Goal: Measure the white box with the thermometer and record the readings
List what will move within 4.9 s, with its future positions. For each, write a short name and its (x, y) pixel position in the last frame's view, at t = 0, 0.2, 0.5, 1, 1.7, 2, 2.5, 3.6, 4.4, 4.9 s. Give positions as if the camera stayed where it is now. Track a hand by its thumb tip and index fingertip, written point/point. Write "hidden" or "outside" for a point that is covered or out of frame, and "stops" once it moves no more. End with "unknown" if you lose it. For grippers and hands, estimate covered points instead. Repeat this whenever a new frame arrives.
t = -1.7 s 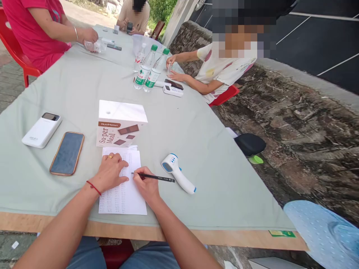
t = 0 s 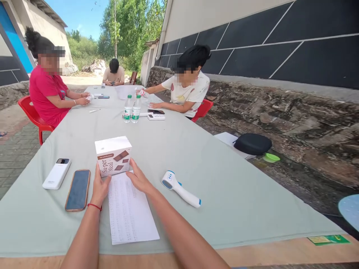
white Super Meal box: (113, 156) (115, 155) (127, 167) (124, 168) (129, 170) (129, 170) (128, 169) (94, 154) (85, 153) (89, 154)
white and blue infrared thermometer: (181, 189) (181, 189) (175, 183) (158, 186) (143, 178) (144, 178) (143, 179) (181, 188) (189, 195) (189, 195)
white paper record sheets: (132, 208) (132, 208) (132, 208) (132, 208) (132, 208) (132, 208) (132, 208) (132, 208) (124, 186) (137, 215)
right hand: (127, 171)/(124, 156) (130, 173)/(128, 158) (170, 186)/(174, 172) (153, 190)/(151, 193) (136, 180)/(136, 187) (136, 181)/(135, 185) (137, 181)/(137, 189) (182, 195)/(182, 186) (114, 176)/(116, 157) (118, 196)/(118, 178)

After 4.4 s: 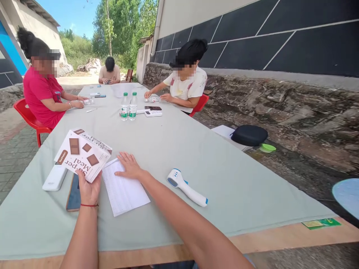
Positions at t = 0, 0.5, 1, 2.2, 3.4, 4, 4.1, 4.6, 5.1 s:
white Super Meal box: (84, 155) (88, 156) (112, 155) (115, 158) stops
black pen: (154, 190) (154, 190) (154, 190) (165, 194) (151, 198) (153, 198) (153, 198) (154, 199) (156, 199)
white paper record sheets: (124, 185) (138, 213) (141, 217) (132, 212) stops
left hand: (76, 169)/(81, 159) (84, 167)/(87, 160) (104, 169)/(98, 166) (135, 213)/(134, 194) (135, 204)/(137, 195) stops
right hand: (114, 175)/(115, 157) (119, 196)/(118, 177) (130, 187)/(128, 187) (153, 182)/(150, 176) (141, 200)/(143, 204) stops

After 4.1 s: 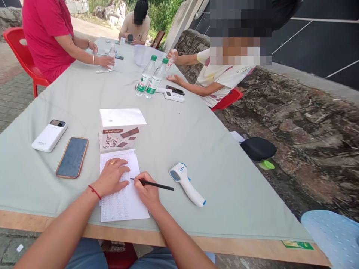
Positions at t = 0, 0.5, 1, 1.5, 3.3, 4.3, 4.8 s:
white Super Meal box: (121, 130) (121, 130) (121, 130) (121, 130) hidden (125, 145) (125, 144)
white and blue infrared thermometer: (187, 184) (187, 184) (187, 184) (187, 184) (185, 172) (147, 166) (146, 166)
black pen: (153, 184) (152, 184) (154, 184) (153, 184) (159, 193) stops
right hand: (136, 180)/(137, 184) (136, 180)/(138, 184) (137, 179)/(139, 184) (137, 180)/(139, 184) (178, 174)/(180, 170) (138, 168)/(134, 172) (137, 167)/(134, 174)

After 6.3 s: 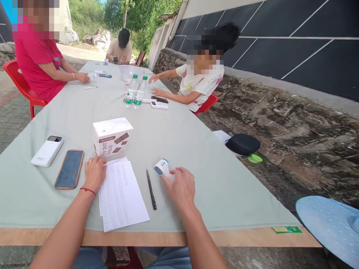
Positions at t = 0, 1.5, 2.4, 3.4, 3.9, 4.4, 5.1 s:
left hand: (104, 165)/(106, 165) (125, 188)/(125, 178) (125, 188)/(125, 178) (125, 188)/(126, 179) (125, 188)/(126, 179) (125, 188)/(126, 179) (126, 197)/(126, 177)
right hand: (162, 176)/(167, 175) (132, 186)/(132, 188) (132, 187)/(132, 189) (133, 187)/(133, 189) (134, 186)/(134, 188) (134, 186)/(134, 189) (137, 184)/(136, 185)

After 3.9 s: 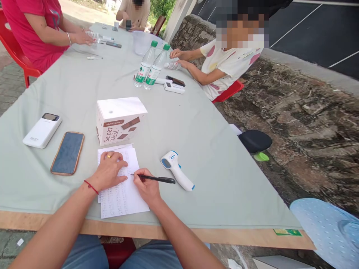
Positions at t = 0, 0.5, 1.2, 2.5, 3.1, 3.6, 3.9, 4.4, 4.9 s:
white Super Meal box: (120, 121) (120, 121) (120, 121) (95, 114) (122, 138) (120, 138) (120, 137) (119, 133) (105, 123)
white and blue infrared thermometer: (177, 170) (177, 170) (177, 170) (170, 162) (137, 173) (133, 171) (133, 171) (136, 171) (180, 166)
black pen: (153, 178) (154, 177) (158, 178) (141, 171) stops
left hand: (125, 177)/(127, 167) (125, 177)/(127, 167) (125, 185)/(127, 165) (96, 138)/(85, 125) (107, 148)/(104, 139) (105, 147)/(103, 137) (106, 148)/(103, 137) (105, 146)/(99, 133) (102, 138)/(90, 127)
right hand: (136, 176)/(135, 178) (136, 176)/(135, 178) (139, 174)/(138, 175) (170, 172)/(173, 165) (129, 175)/(128, 181) (125, 172)/(121, 173) (124, 172)/(121, 172) (126, 172)/(125, 178) (157, 172)/(148, 177)

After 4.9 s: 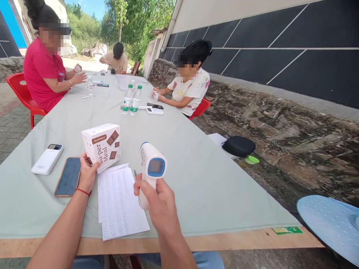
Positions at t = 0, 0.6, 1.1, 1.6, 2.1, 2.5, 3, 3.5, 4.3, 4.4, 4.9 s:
white Super Meal box: (102, 147) (115, 142) stops
white and blue infrared thermometer: (150, 170) (161, 175) (167, 181) stops
black pen: (136, 175) (136, 175) (137, 188) (135, 176) (135, 185) (130, 184) stops
left hand: (101, 160)/(90, 152) (98, 161)/(94, 162) (126, 195)/(122, 174) (126, 209)/(124, 178) (127, 199)/(125, 179) (127, 199)/(126, 179) unknown
right hand: (140, 179)/(137, 185) (161, 181)/(166, 174) (140, 185)/(141, 182) (147, 181)/(147, 174) (137, 196)/(135, 193) (134, 197)/(134, 201) stops

